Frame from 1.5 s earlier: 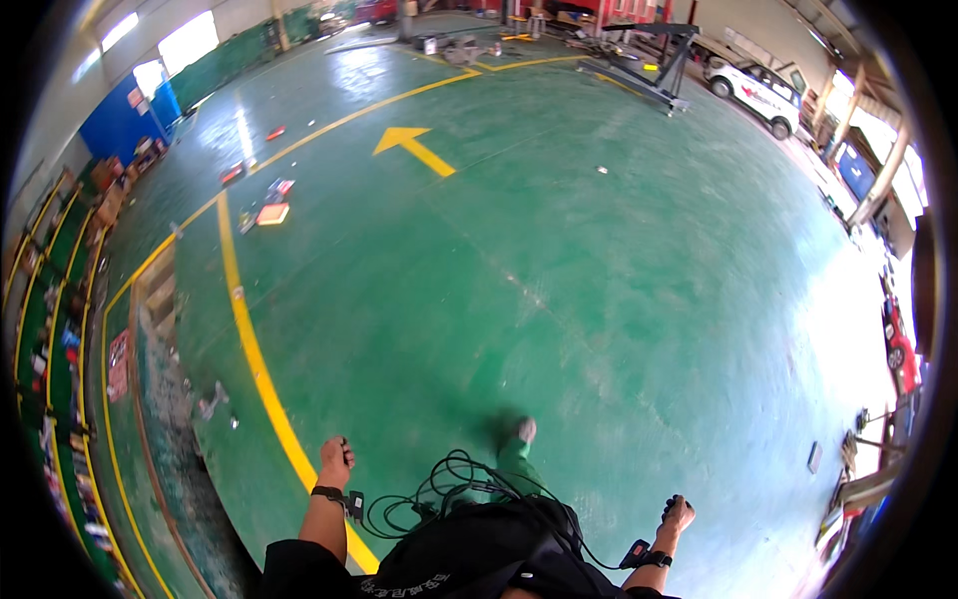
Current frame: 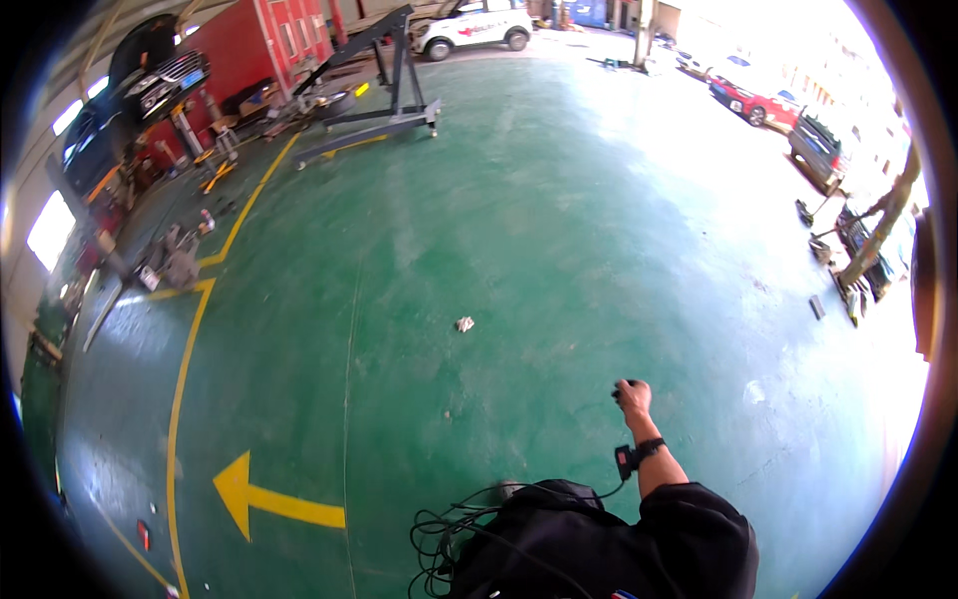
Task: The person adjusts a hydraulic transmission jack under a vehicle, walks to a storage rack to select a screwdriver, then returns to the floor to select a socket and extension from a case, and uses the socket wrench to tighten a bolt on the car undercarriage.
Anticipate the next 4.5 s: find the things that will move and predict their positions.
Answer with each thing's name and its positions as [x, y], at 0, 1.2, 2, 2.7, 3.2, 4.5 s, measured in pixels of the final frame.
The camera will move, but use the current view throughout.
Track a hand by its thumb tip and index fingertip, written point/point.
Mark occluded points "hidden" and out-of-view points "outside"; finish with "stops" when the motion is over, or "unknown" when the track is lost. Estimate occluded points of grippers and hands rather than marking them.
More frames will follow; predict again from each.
left hand: [375, 572]/[380, 575] [262, 347]/[262, 345] [234, 233]/[235, 232] [232, 217]/[233, 215] [219, 204]/[219, 201] [218, 162]/[218, 161]
right hand: [623, 383]/[618, 389] [398, 167]/[399, 172] [351, 140]/[351, 143] [310, 121]/[310, 124] [294, 123]/[294, 125] [286, 112]/[286, 114]

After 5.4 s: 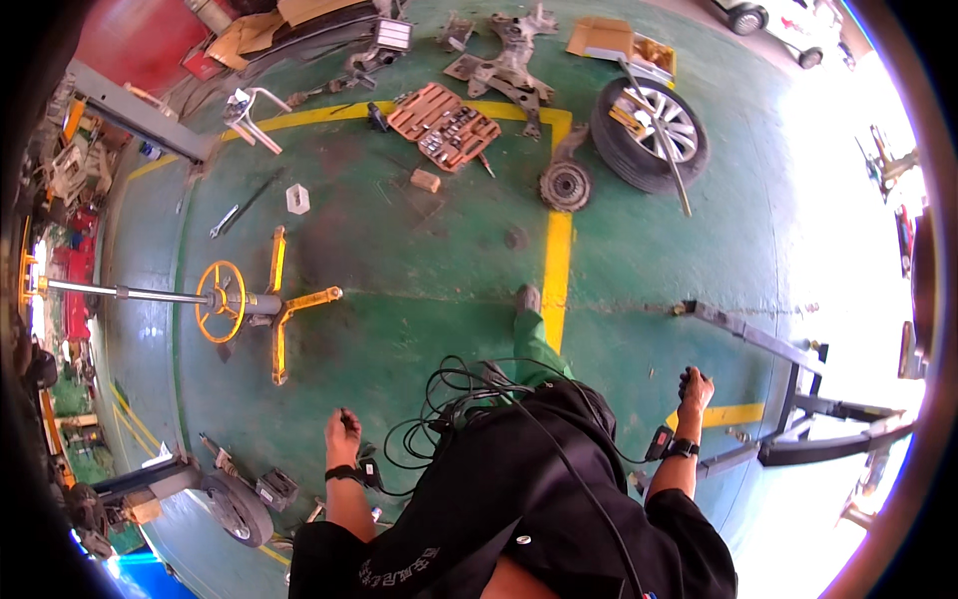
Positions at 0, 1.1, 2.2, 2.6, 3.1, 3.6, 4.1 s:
left hand: [337, 409]/[342, 410] [294, 296]/[297, 293] [240, 225]/[239, 223] [228, 180]/[229, 179] [217, 151]/[216, 150] [226, 109]/[227, 107] [264, 54]/[268, 54]
right hand: [692, 367]/[686, 370] [576, 130]/[573, 136] [429, 49]/[430, 57] [417, 40]/[415, 47] [394, 26]/[393, 32] [382, 24]/[382, 29] [425, 33]/[423, 38]

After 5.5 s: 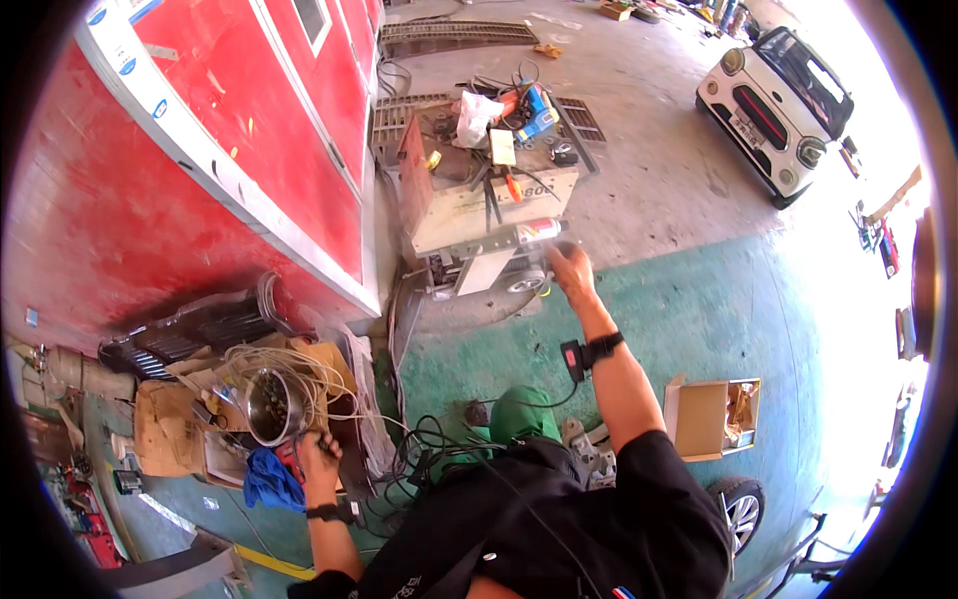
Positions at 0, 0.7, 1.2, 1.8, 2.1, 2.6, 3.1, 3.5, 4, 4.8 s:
orange-handled screwdriver: [509, 178] [457, 202] [461, 524] outside outside outside hidden hidden hidden hidden
left hand: [318, 434]/[321, 432] [433, 560]/[440, 560] outside outside outside outside unknown
right hand: [550, 247]/[549, 253] [475, 229]/[465, 243] [468, 502]/[449, 508] outside outside outside unknown

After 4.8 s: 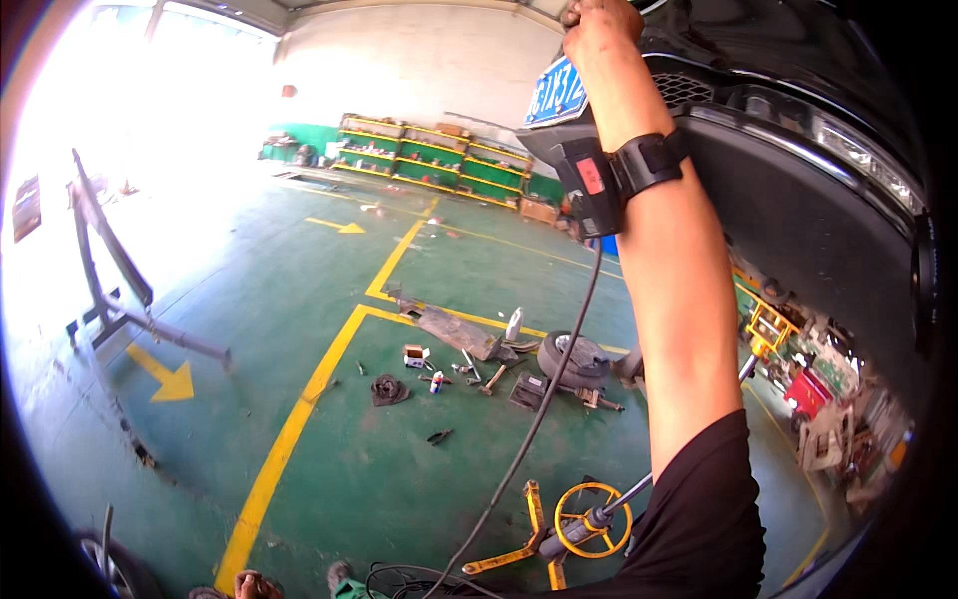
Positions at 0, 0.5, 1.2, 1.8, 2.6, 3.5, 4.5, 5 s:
small metal nut: hidden hidden hidden [508, 511] [613, 363] hidden [661, 307] [679, 286]
left hand: [249, 575]/[258, 583] [244, 428]/[243, 432] [405, 455]/[407, 464] [508, 510]/[513, 507] [531, 411]/[533, 410] [529, 468]/[536, 466] [655, 311]/[657, 303] [683, 262]/[689, 231]
right hand: outside outside/[505, 4] [453, 476]/[446, 483] [509, 510]/[495, 509] [618, 364]/[617, 363] [536, 469]/[528, 477] [660, 308]/[666, 310] [688, 260]/[696, 248]

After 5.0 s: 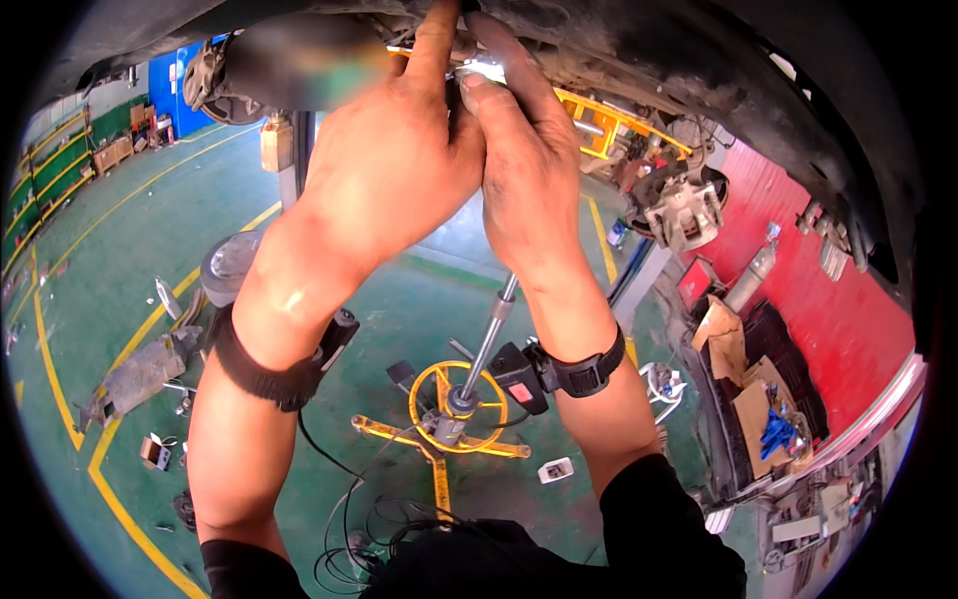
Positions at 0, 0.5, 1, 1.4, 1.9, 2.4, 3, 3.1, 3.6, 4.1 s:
small metal nut: [460, 160] [495, 80] [453, 15] hidden hidden hidden hidden hidden hidden hidden
left hand: [464, 94]/outside [495, 108]/[443, 2] [359, 173]/[359, 68] [291, 201]/[299, 110] [237, 218]/[249, 154] [194, 275]/[199, 227] [180, 326]/[179, 292] [178, 332]/[179, 299] [197, 357]/[204, 327] [250, 371]/[260, 343]
right hand: [484, 84]/[477, 37] [506, 93]/[493, 67] [462, 28]/[452, 13] [472, 5]/[455, 11] [470, 5]/[446, 0] [463, 1]/outside [471, 6]/outside [478, 4]/outside outside outside

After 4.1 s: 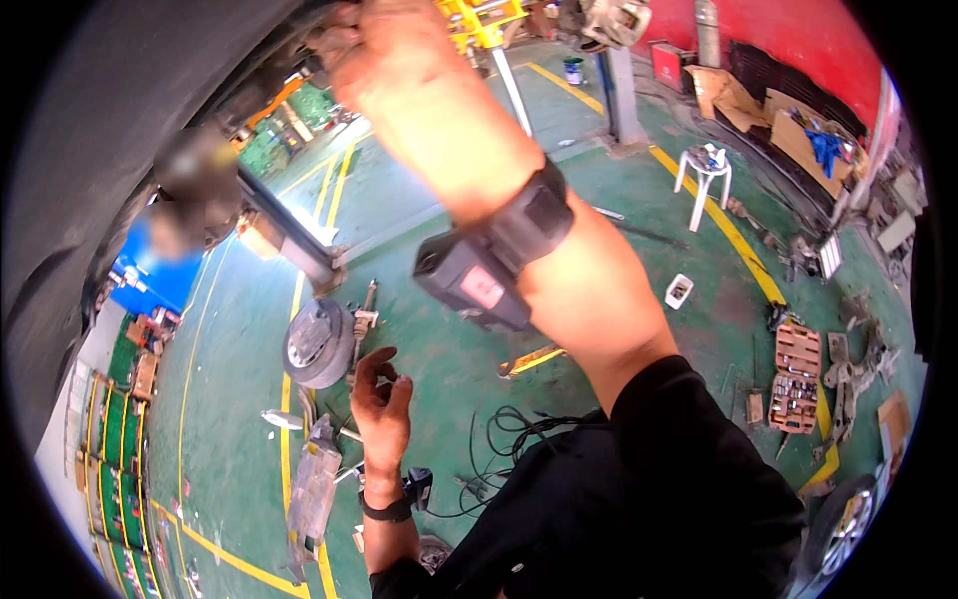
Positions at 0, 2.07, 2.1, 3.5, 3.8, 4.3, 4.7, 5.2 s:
small metal nut: hidden [819, 309] [818, 308] [789, 370] [789, 362] stops
dark metal socket: hidden hidden hidden hidden hidden [802, 391] [803, 396] [800, 358]
left hand: [404, 383]/[394, 354] [817, 306]/[817, 310] [818, 305]/[819, 310] [789, 369]/[788, 371] [790, 362]/[788, 363] [794, 364]/[792, 365] [793, 363]/[791, 362] [794, 360]/[794, 356]
right hand: outside [823, 313]/[823, 314] [825, 314]/[824, 316] [793, 375]/[800, 378] [791, 381]/[794, 391] [790, 393]/[792, 401] [797, 392]/[800, 399] [799, 365]/[797, 361]

